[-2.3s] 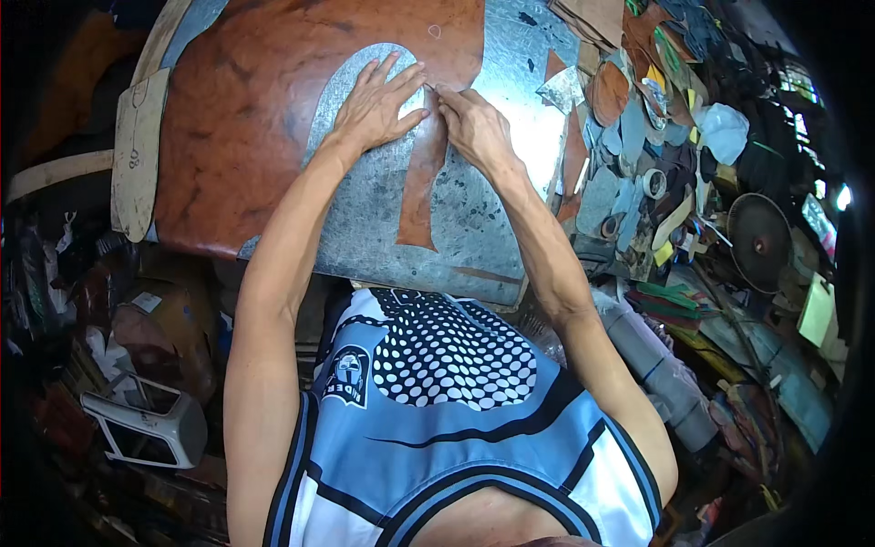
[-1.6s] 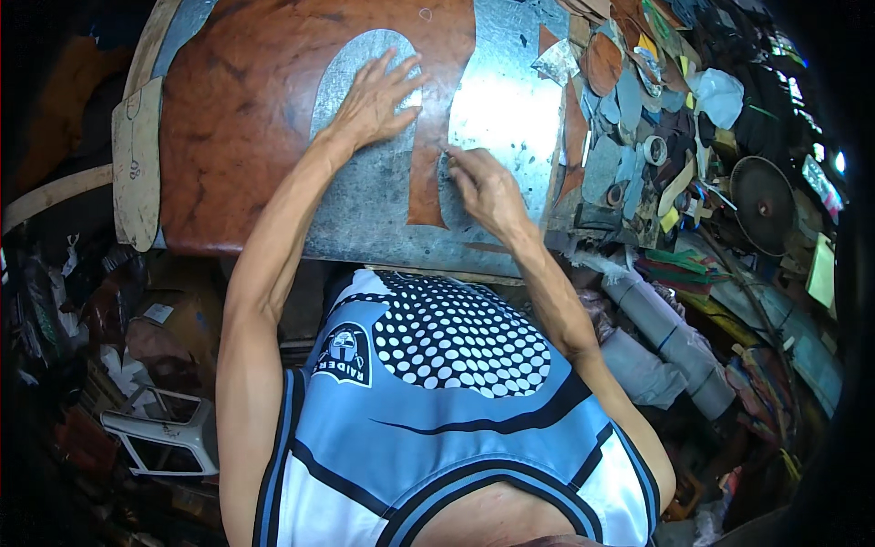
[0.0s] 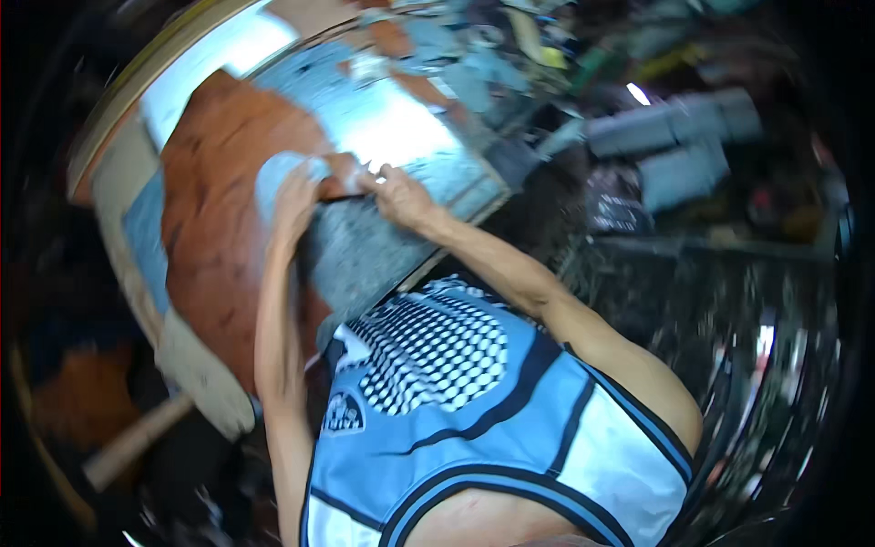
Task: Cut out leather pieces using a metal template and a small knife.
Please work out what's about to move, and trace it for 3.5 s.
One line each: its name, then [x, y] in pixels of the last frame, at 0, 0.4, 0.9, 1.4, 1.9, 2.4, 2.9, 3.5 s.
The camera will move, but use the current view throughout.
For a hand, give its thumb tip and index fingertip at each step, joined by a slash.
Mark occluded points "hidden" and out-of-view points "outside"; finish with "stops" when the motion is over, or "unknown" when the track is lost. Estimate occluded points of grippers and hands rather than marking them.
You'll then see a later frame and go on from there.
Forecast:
small metal knife: [368, 170] [582, 153] [521, 178] [428, 220] [393, 264] [377, 312] [499, 316] [541, 415]
tan cardboard template: [205, 375] [205, 375] [205, 375] [196, 347] [204, 344] [203, 352] [535, 272] [598, 396]
left hand: [327, 174]/[324, 156] [228, 257]/[218, 237] [225, 342]/[213, 337] [235, 377]/[212, 390] [248, 398]/[240, 398] [237, 399]/[236, 392] [410, 293]/[403, 271] unknown
right hand: [397, 185]/[376, 170] [575, 131]/[583, 122] [562, 241]/[555, 242] [415, 222]/[413, 219] [381, 269]/[384, 275] [366, 328]/[363, 320] [491, 315]/[487, 307] [553, 407]/[554, 409]

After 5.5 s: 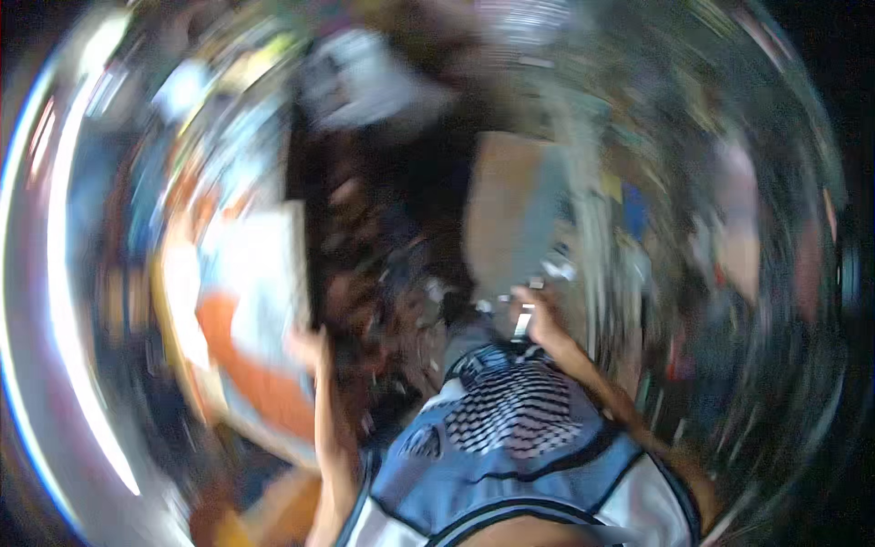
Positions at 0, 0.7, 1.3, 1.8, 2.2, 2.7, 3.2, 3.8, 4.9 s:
large brown leather hide: [246, 369] [246, 369] [246, 369] [302, 392] [307, 378] [330, 362] [249, 374] [249, 375] [275, 399]
small metal knife: [525, 315] [427, 257] [397, 249] [348, 186] [248, 238] [197, 272] hidden hidden [412, 282]
rounded metal template: [513, 212] [248, 309] [279, 304] [272, 273] [263, 307] [263, 307] [263, 307] [269, 290] [276, 321]
left hand: [323, 326]/[298, 324] [394, 295]/[340, 300] [358, 455]/[349, 464] [385, 473]/[391, 466] [428, 484]/[424, 473] [415, 489]/[421, 483] [292, 429]/[299, 428] [324, 406]/[312, 405] [353, 393]/[329, 394]
right hand: [517, 289]/[517, 297] [380, 242]/[380, 229] [369, 251]/[370, 245] [344, 206]/[367, 189] [229, 290]/[222, 271] [191, 296]/[192, 290] [92, 339]/[94, 327] [346, 248]/[328, 214] [362, 270]/[361, 254]

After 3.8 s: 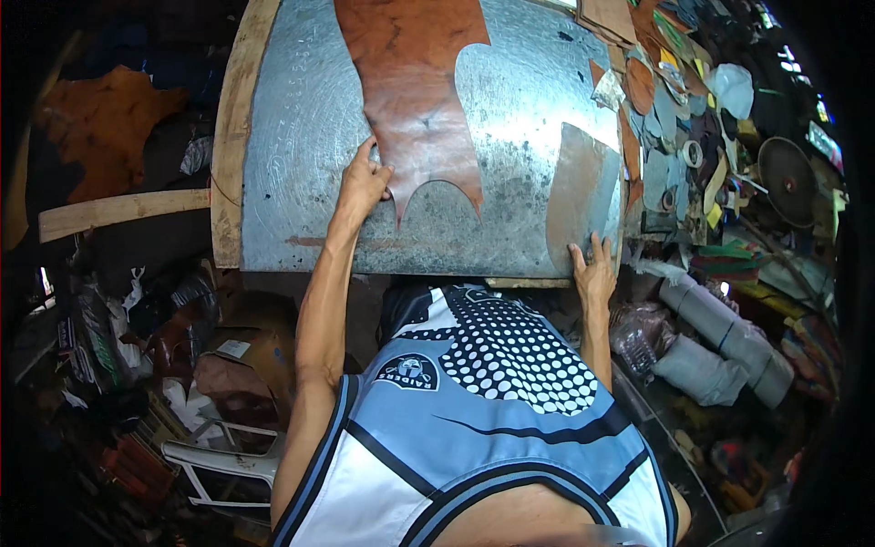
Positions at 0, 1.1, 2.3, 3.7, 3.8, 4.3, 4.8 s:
large brown leather hide: [413, 48] [406, 106] [407, 52] stops
small metal knife: hidden [558, 313] [479, 227] [470, 243] stops
rounded metal template: [582, 196] [569, 213] [419, 174] [420, 165] [418, 170] stops
left hand: [389, 170]/[374, 141] [431, 226]/[417, 186] [382, 193]/[370, 163] [368, 154]/[354, 115] [371, 159]/[356, 121] [379, 162]/[361, 123] [380, 163]/[362, 123]
right hand: [575, 247]/[597, 234] [573, 279]/[574, 267] [464, 233]/[474, 202] [448, 255]/[473, 206] [449, 257]/[474, 208] stops

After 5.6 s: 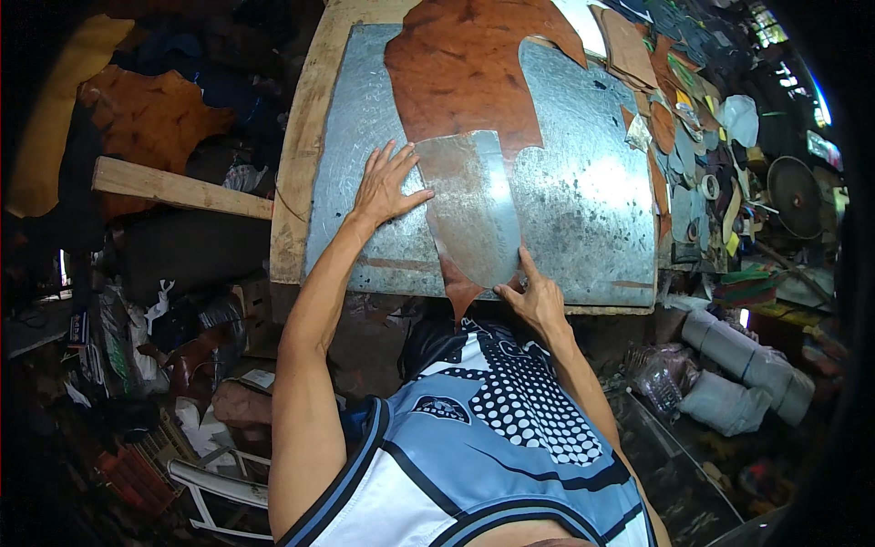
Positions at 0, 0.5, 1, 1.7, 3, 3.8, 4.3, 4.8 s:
small metal knife: [518, 282] [519, 283] [521, 285] [517, 285] [516, 284] [547, 323] [522, 294] [449, 222]
right hand: [499, 290]/[525, 244] [499, 291]/[516, 251] [506, 266]/[523, 240] [499, 270]/[524, 234] [501, 287]/[521, 254] [482, 296]/[507, 263] [503, 294]/[516, 270] [457, 234]/[452, 213]

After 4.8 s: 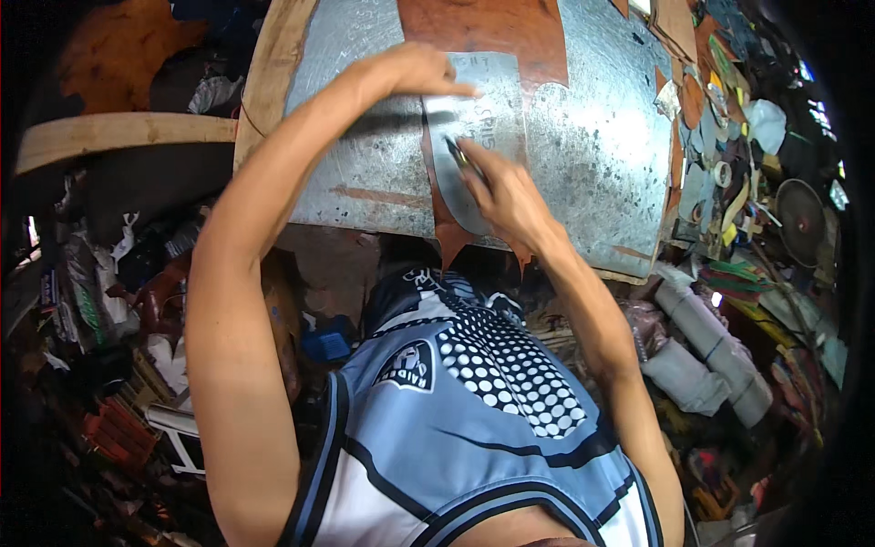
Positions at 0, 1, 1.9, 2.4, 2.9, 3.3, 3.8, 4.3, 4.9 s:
small metal knife: [461, 157] [427, 79] [436, 114] [446, 164] [458, 214] [452, 207] [474, 239] [491, 241] [501, 234]
rounded metal template: [479, 134] [483, 168] [496, 116] [485, 133] [483, 134] [490, 137] [487, 147] stops
left hand: [454, 100]/[436, 89] [479, 102]/[468, 80] [450, 111]/[453, 90] [438, 120]/[450, 95] [433, 128]/[447, 94] [461, 189]/[490, 110] [457, 189]/[484, 111] stops
right hand: [469, 172]/[465, 147] [428, 85]/[427, 70] [440, 122]/[444, 113] [447, 172]/[451, 156] [460, 223]/[462, 207] [461, 223]/[460, 206] [483, 249]/[478, 232] [504, 249]/[493, 229] [522, 245]/[505, 229]

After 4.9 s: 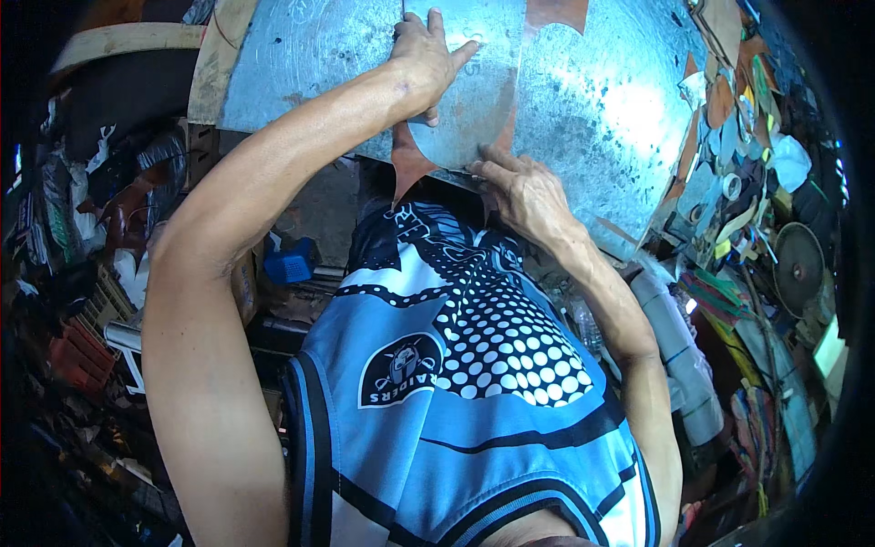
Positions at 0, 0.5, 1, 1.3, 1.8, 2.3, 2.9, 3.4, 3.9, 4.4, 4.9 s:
small metal knife: [473, 174] [482, 164] [505, 137] [523, 118] outside outside outside outside [543, 10] [542, 12] [527, 34]
left hand: [426, 118]/[474, 36] [424, 118]/[473, 43] [418, 120]/[472, 44] [420, 126]/[464, 55] [427, 116]/[468, 55] [425, 100]/[464, 55] [420, 126]/[464, 58] [417, 137]/[460, 61] [416, 140]/[459, 61] [416, 137]/[460, 59] [420, 135]/[465, 55]
right hand: [494, 191]/[478, 170] [511, 179]/[489, 160] [537, 138]/[510, 131] [547, 112]/[519, 106] outside outside outside [538, 3]/outside [554, 15]/[545, 3] [550, 17]/[546, 6] [523, 42]/[529, 34]

